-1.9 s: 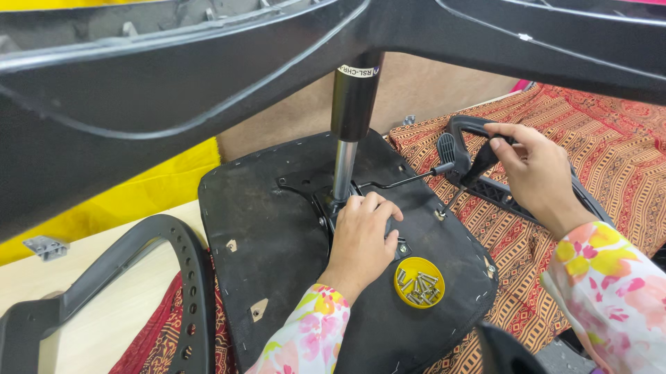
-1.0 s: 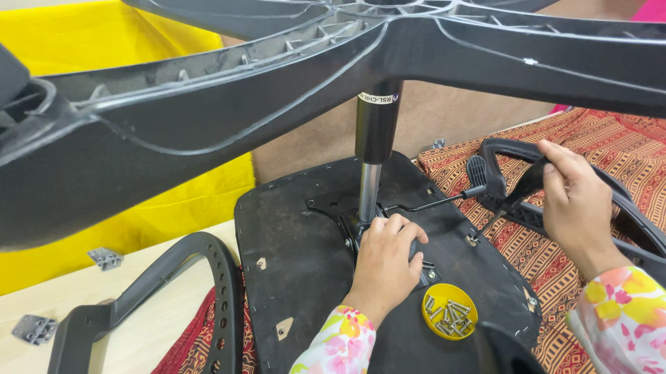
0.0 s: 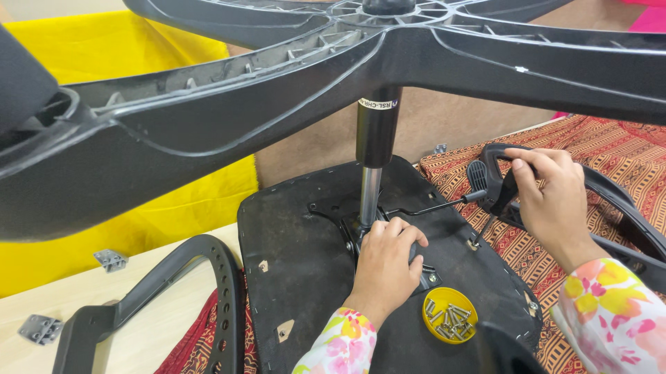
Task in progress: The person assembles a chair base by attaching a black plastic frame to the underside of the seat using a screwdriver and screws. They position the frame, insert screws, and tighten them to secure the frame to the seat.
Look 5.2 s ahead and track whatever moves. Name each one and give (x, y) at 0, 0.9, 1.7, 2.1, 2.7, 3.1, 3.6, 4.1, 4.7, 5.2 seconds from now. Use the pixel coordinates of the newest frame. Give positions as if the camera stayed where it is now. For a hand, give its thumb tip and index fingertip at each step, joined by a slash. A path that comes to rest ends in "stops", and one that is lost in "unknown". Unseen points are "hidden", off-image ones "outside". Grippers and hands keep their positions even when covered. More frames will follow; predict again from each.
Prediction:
black-handled screwdriver: (502, 202) (501, 204) (504, 195) (503, 201) (522, 204) (514, 205) (508, 203) (504, 204) (508, 204) (513, 215)
right hand: (517, 164)/(511, 156) (516, 170)/(514, 155) (529, 158)/(518, 141) (525, 163)/(520, 145) (541, 171)/(546, 166) (530, 170)/(535, 176) (508, 174)/(512, 176) (510, 175)/(502, 172) (510, 183)/(510, 180) (518, 185)/(515, 181)

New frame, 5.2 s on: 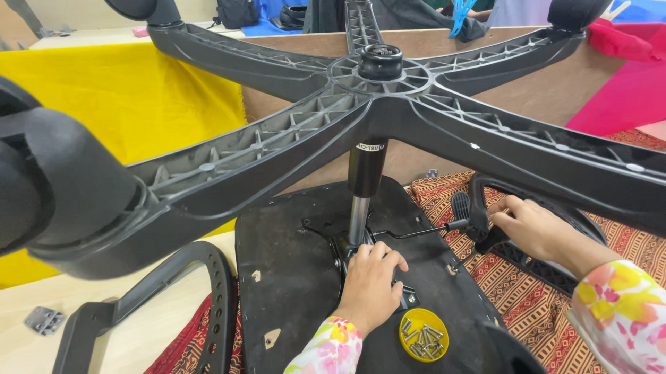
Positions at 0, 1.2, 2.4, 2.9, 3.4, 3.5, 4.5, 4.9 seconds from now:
right hand: (492, 216)/(491, 211) (486, 220)/(485, 205) (485, 205)/(496, 214) (481, 216)/(483, 216) (492, 204)/(488, 197) (497, 219)/(492, 210) (496, 211)/(498, 204) (486, 211)/(502, 210)

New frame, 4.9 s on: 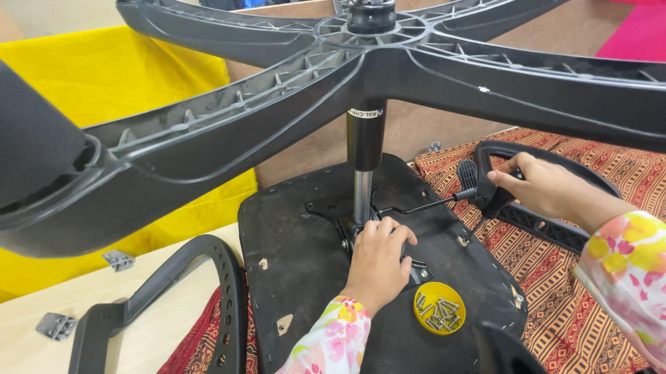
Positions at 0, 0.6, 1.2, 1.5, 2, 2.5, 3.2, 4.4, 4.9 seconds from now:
right hand: (495, 177)/(511, 175) (481, 170)/(483, 173) (486, 177)/(503, 177) (497, 177)/(498, 174) (504, 183)/(497, 176) (499, 184)/(499, 181) (503, 196)/(505, 179) (497, 189)/(512, 191) (505, 193)/(505, 197)

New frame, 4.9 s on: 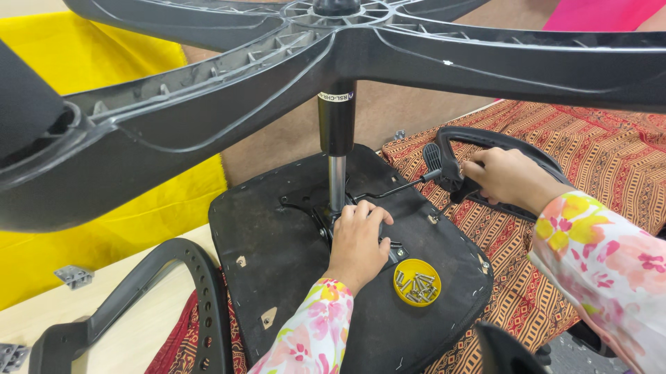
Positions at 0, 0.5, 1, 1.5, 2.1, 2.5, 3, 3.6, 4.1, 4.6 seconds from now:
black-handled screwdriver: (460, 193) (467, 200) (472, 199) (464, 199) (458, 183) (455, 188) (453, 193) (453, 191) (452, 189) (504, 218)
right hand: (469, 168)/(469, 173) (474, 192)/(478, 184) (473, 177)/(502, 205) (471, 198)/(468, 178) (460, 163)/(461, 152) (448, 171)/(449, 151) (444, 177)/(447, 164) (450, 174)/(453, 160) (449, 166)/(455, 162) (519, 229)/(510, 224)

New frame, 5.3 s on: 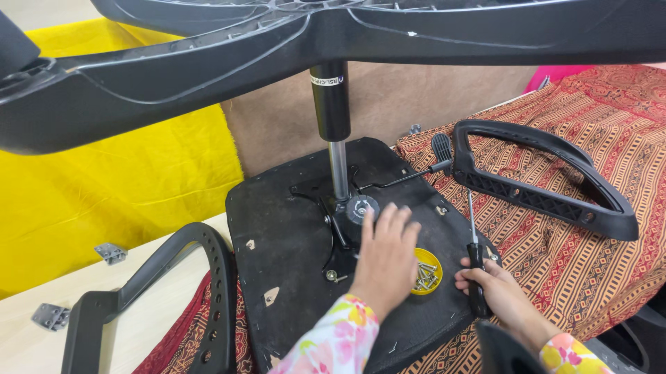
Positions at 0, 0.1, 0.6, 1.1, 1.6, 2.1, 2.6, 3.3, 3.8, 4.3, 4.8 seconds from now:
black-handled screwdriver: (475, 252) (478, 253) (479, 251) (479, 253) (481, 245) (370, 279) (367, 271) (373, 278) (341, 290) (316, 348) (311, 354)
small silver screw: hidden hidden hidden hidden (421, 255) (283, 313) (289, 342) (293, 356) (300, 355) (302, 348) (305, 348)
left hand: (413, 259)/(413, 227) (430, 282)/(430, 260) (437, 265)/(430, 260) (434, 262)/(431, 255) (418, 256)/(412, 253) (282, 321)/(283, 315) (281, 340)/(282, 332) (287, 356)/(289, 346) (300, 357)/(292, 349) (305, 354)/(297, 344) (307, 356)/(301, 344)
right hand: (468, 270)/(461, 263) (470, 270)/(464, 263) (472, 267)/(465, 262) (473, 267)/(464, 263) (472, 264)/(468, 258) (370, 309)/(370, 304) (367, 296)/(368, 294) (371, 303)/(371, 301) (357, 315)/(343, 285) (303, 343)/(311, 300) (295, 350)/(302, 307)

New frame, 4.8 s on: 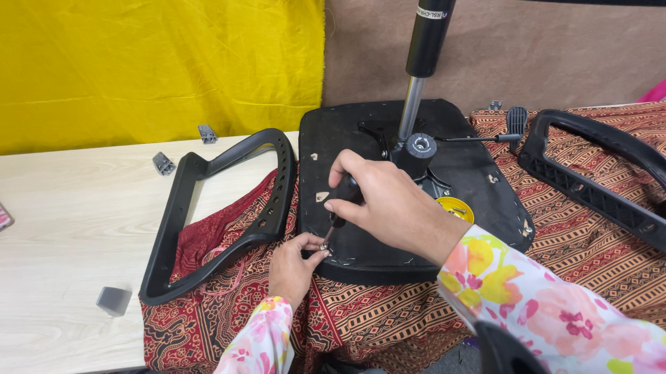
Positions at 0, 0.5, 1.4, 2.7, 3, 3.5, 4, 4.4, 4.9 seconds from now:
black-handled screwdriver: (339, 215) (329, 211) (324, 210) (313, 208) (310, 206) (305, 201) (301, 204) (297, 206) (299, 199)
left hand: (324, 253)/(322, 244) (325, 252)/(322, 244) (326, 251)/(323, 244) (327, 249)/(319, 243) (328, 248)/(314, 230) (325, 247)/(319, 228) (326, 251)/(316, 227) (325, 253)/(321, 235) (327, 253)/(318, 233)
right hand: (329, 208)/(343, 182) (320, 211)/(329, 184) (311, 199)/(324, 174) (303, 199)/(314, 173) (298, 179)/(300, 150) (300, 174)/(292, 159) (296, 173)/(285, 153) (282, 182)/(285, 165) (293, 164)/(285, 150)

